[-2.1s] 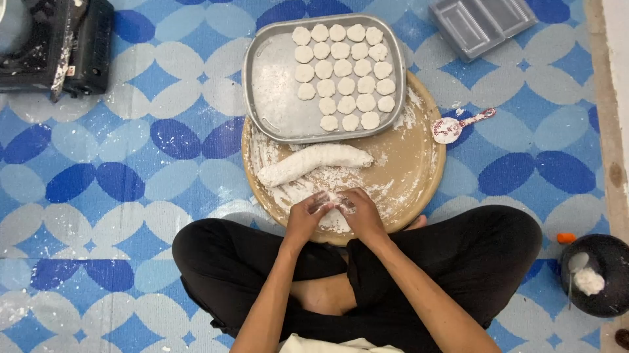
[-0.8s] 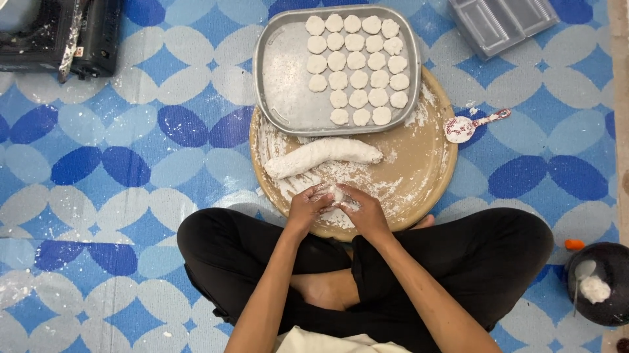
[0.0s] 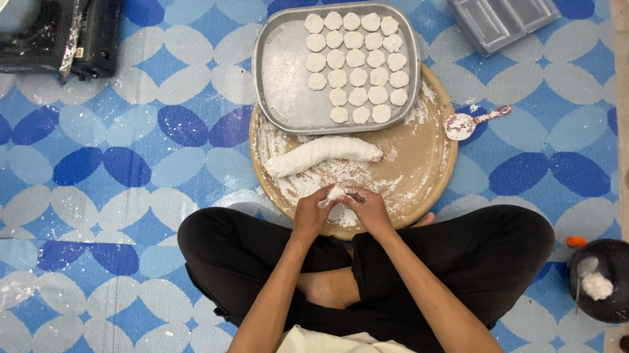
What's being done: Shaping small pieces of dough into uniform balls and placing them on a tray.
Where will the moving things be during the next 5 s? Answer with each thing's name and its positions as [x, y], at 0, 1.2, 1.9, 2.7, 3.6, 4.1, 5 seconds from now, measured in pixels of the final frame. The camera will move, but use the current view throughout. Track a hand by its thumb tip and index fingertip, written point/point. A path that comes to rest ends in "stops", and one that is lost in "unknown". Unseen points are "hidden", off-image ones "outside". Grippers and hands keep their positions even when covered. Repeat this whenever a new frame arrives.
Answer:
left hand: [340, 202]/[334, 186] [336, 201]/[332, 194] [334, 201]/[331, 195] [337, 200]/[333, 197] [339, 205]/[315, 174] [327, 198]/[323, 188] [337, 199]/[333, 190]

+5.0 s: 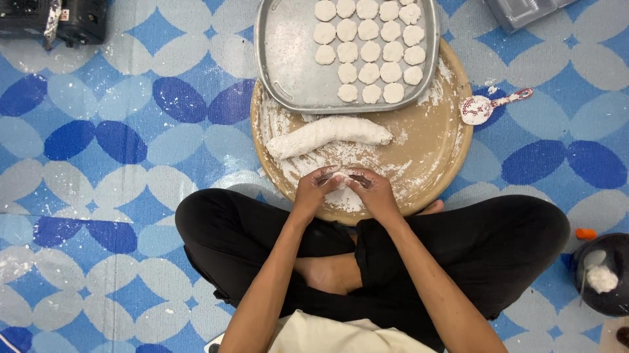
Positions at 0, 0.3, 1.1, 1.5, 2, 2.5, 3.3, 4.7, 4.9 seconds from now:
left hand: [342, 180]/[337, 170] [341, 180]/[339, 171] [350, 198]/[343, 168] [341, 188]/[326, 164] [340, 183]/[331, 163] [337, 181]/[332, 170] [337, 173]/[338, 170] [334, 178]/[329, 163] [319, 167]/[317, 157]
right hand: [349, 185]/[351, 173] [344, 188]/[349, 172] [347, 179]/[354, 174] [351, 182]/[350, 171] [353, 184]/[348, 169] [335, 198]/[341, 169] [338, 198]/[344, 160] [346, 186]/[347, 177] [347, 189]/[336, 178]

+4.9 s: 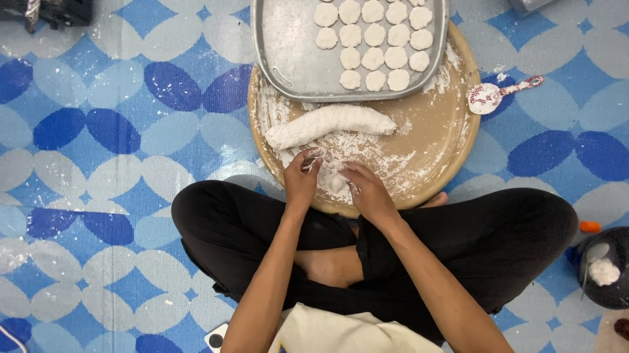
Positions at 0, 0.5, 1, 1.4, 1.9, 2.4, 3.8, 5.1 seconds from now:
small white dough piece: [337, 182] [345, 178] [352, 175] [353, 174] [354, 173] [355, 172] [349, 172] [349, 174]
left hand: [320, 161]/[318, 150] [311, 158]/[310, 147] [352, 189]/[349, 167] [360, 192]/[365, 184] [368, 193]/[371, 188] [354, 183]/[349, 169] [352, 174]/[346, 168] [347, 175]/[345, 169]
right hand: [350, 184]/[338, 172] [333, 185]/[325, 180] [372, 187]/[371, 155] [377, 176]/[377, 158] [380, 172]/[381, 156] [367, 172]/[363, 170] [355, 179]/[355, 169] [357, 179]/[361, 165]

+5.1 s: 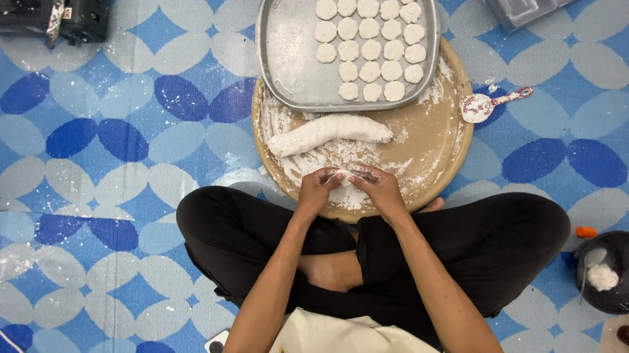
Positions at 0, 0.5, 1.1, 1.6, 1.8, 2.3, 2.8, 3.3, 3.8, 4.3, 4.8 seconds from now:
left hand: [342, 178]/[341, 173] [343, 177]/[344, 172] [351, 191]/[349, 170] [340, 177]/[343, 171] [340, 176]/[342, 173] [344, 180]/[342, 173] [349, 187]/[339, 168] [337, 171]/[332, 167] [344, 180]/[340, 174] [346, 183]/[341, 171] [340, 173]/[334, 161]
right hand: [351, 182]/[356, 170] [354, 180]/[360, 171] [366, 169]/[362, 169] [357, 181]/[357, 168] [357, 179]/[357, 168] [358, 177]/[356, 170] [359, 178]/[360, 171] [365, 185]/[363, 164] [353, 183]/[357, 172] [351, 179]/[354, 171] [347, 181]/[354, 168]

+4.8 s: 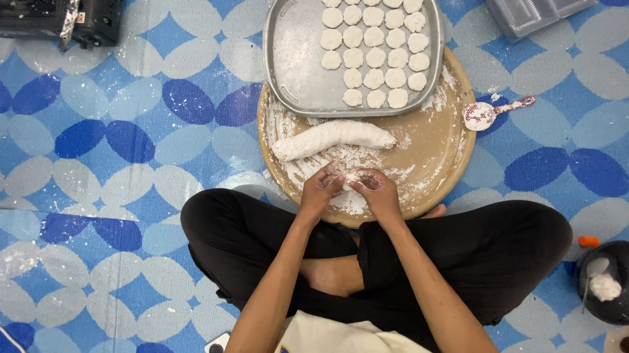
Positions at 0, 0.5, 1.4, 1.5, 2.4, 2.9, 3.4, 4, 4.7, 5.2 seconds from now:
left hand: [343, 178]/[337, 166] [349, 188]/[340, 174] [336, 177]/[334, 171] [338, 178]/[338, 172] [340, 183]/[341, 172] [343, 181]/[342, 170] [346, 180]/[347, 175] [345, 184]/[340, 174] stops

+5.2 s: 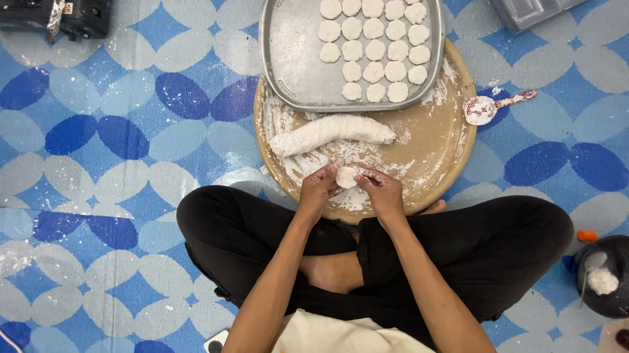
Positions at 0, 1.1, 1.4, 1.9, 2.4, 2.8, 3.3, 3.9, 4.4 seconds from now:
small white dough piece: [346, 177] [344, 182] [344, 181] [343, 181] [340, 180] [335, 179] [335, 176] [336, 157] [325, 90]
left hand: [334, 170]/[339, 168] [342, 175]/[338, 165] [337, 170]/[345, 167] [334, 173]/[341, 171] [332, 171]/[337, 165] [314, 163]/[336, 162] [326, 172]/[327, 158] [336, 176]/[327, 154] [327, 103]/[316, 84]
right hand: [359, 180]/[362, 173] [350, 185]/[361, 169] [350, 185]/[359, 170] [355, 182]/[361, 169] [349, 182]/[357, 170] [344, 182]/[353, 169] [343, 181]/[348, 174] [348, 159]/[349, 154] [337, 89]/[340, 79]

